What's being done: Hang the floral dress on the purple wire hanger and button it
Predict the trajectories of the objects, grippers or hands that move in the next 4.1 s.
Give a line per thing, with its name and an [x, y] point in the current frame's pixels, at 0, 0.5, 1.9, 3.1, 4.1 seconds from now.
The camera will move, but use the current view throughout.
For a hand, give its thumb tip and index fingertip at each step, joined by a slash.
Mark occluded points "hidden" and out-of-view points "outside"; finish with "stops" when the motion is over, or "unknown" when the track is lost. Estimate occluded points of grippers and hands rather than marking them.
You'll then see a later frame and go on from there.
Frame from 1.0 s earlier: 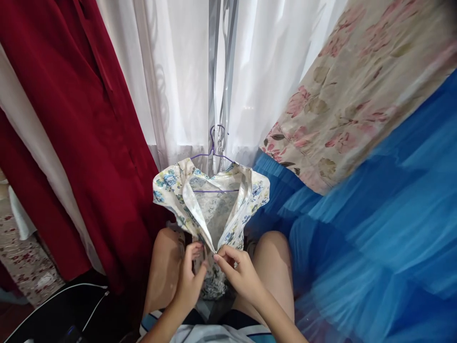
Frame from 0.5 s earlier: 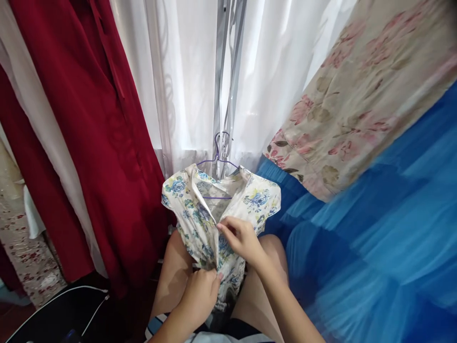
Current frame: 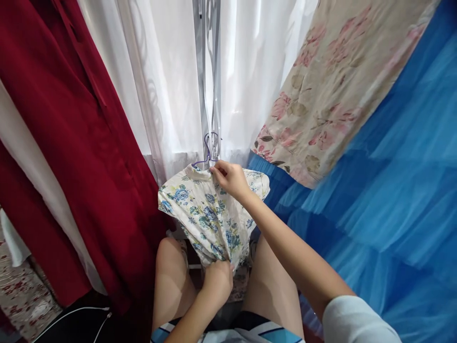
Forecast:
white dress with blue floral print: [214, 217] [215, 220] [230, 267] [219, 224] [224, 220]
left hand: [231, 266]/[230, 275] [209, 179]/[211, 173] [233, 225]/[235, 228] [166, 204]/[171, 207] [185, 172]/[186, 168]
right hand: [213, 170]/[218, 178] [217, 179]/[216, 182] [222, 246]/[220, 246] [235, 177]/[229, 170] [266, 173]/[246, 184]

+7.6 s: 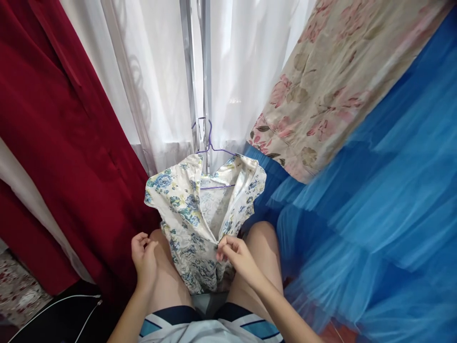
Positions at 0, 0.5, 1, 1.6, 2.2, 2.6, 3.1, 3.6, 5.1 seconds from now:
white dress with blue floral print: [204, 219] [214, 211] [208, 213] [210, 213] [227, 204] [234, 203] [234, 228] [224, 269] [205, 223]
left hand: [159, 243]/[151, 239] [213, 253]/[214, 259] [209, 259]/[216, 257] [194, 160]/[196, 165] [176, 193]/[178, 194] [207, 196]/[209, 201] [228, 215]/[232, 219] [217, 249]/[224, 245] [178, 168]/[177, 175]
right hand: [221, 248]/[220, 254] [214, 245]/[214, 253] [211, 171]/[210, 177] [214, 189]/[218, 195] [243, 219]/[245, 225] [244, 223]/[246, 231] [238, 245]/[235, 237] [223, 241]/[220, 238] [236, 192]/[231, 191]

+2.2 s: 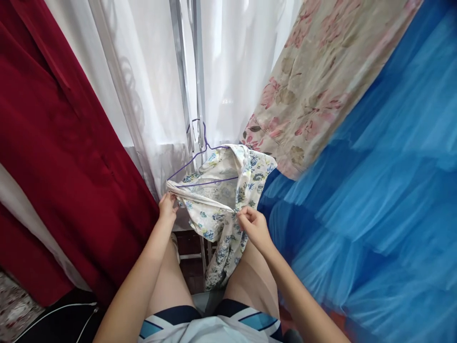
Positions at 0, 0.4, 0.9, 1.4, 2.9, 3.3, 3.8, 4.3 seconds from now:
white dress with blue floral print: [223, 202] [229, 200] [229, 224] [222, 263] [201, 221] [210, 213] [211, 213] [209, 218]
left hand: [172, 193]/[174, 195] [203, 195]/[205, 200] [224, 212]/[228, 216] [214, 245]/[221, 241] [174, 169]/[172, 175] [174, 169]/[169, 180] [178, 161]/[177, 170] [153, 174]/[153, 179]
right hand: [238, 215]/[240, 221] [240, 220]/[241, 227] [234, 241]/[231, 233] [219, 237]/[217, 235] [231, 190]/[226, 189] [249, 157]/[255, 168] unknown

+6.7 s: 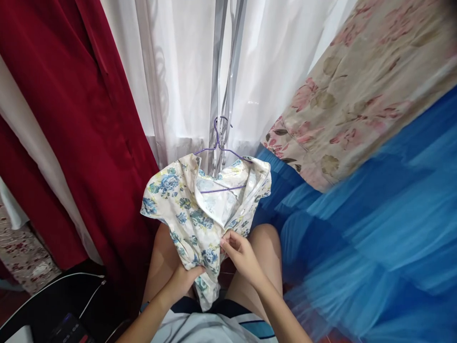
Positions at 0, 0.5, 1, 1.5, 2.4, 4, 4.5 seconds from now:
white dress with blue floral print: [204, 221] [208, 213] [207, 211] [208, 213] [213, 206] [239, 245] [211, 219]
left hand: [204, 263]/[201, 244] [206, 255]/[207, 248] [208, 255]/[209, 253] [209, 261]/[210, 264] [214, 169]/[215, 170] [211, 239]/[204, 246] [176, 206]/[171, 210]
right hand: [222, 239]/[226, 248] [211, 252]/[215, 257] [206, 258]/[211, 262] [208, 190]/[212, 199] [216, 173]/[220, 179] [272, 224]/[276, 228] [239, 165]/[239, 165]

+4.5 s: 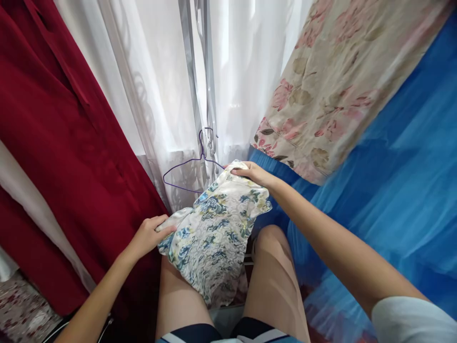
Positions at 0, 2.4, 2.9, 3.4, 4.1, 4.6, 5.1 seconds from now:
white dress with blue floral print: [213, 233] [168, 273] [211, 217] [218, 223] [223, 235] [214, 230] [225, 226]
purple wire hanger: [200, 167] [215, 208] [219, 150] [219, 153] [219, 161] stops
left hand: [174, 226]/[170, 230] [240, 209]/[239, 197] [177, 215]/[180, 208] [193, 248]/[189, 239] [205, 274]/[202, 249] [206, 283]/[203, 259] [192, 270]/[189, 261]
right hand: [232, 173]/[231, 173] [244, 239]/[246, 199] [256, 188]/[252, 156] [264, 189]/[256, 154] [268, 195]/[264, 162] [226, 261]/[228, 263] [235, 273]/[235, 266]

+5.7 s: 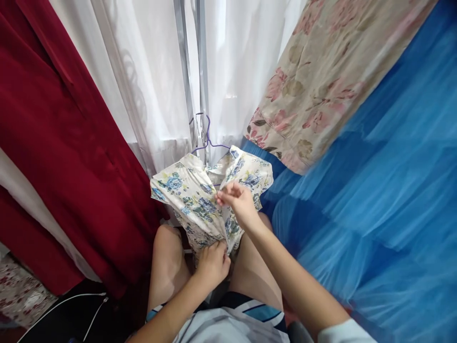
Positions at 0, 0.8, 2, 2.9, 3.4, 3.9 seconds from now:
white dress with blue floral print: [211, 205] [211, 205] [225, 239] [218, 237] [202, 215] [207, 214]
left hand: [222, 256]/[225, 253] [215, 166]/[215, 170] [227, 206]/[231, 207] [186, 235]/[187, 237] [157, 190]/[157, 191] [181, 167]/[178, 172]
right hand: [218, 195]/[228, 196] [219, 174]/[225, 174] [234, 253]/[223, 231] [248, 194]/[248, 199] [229, 181]/[225, 180] [234, 190]/[230, 177]

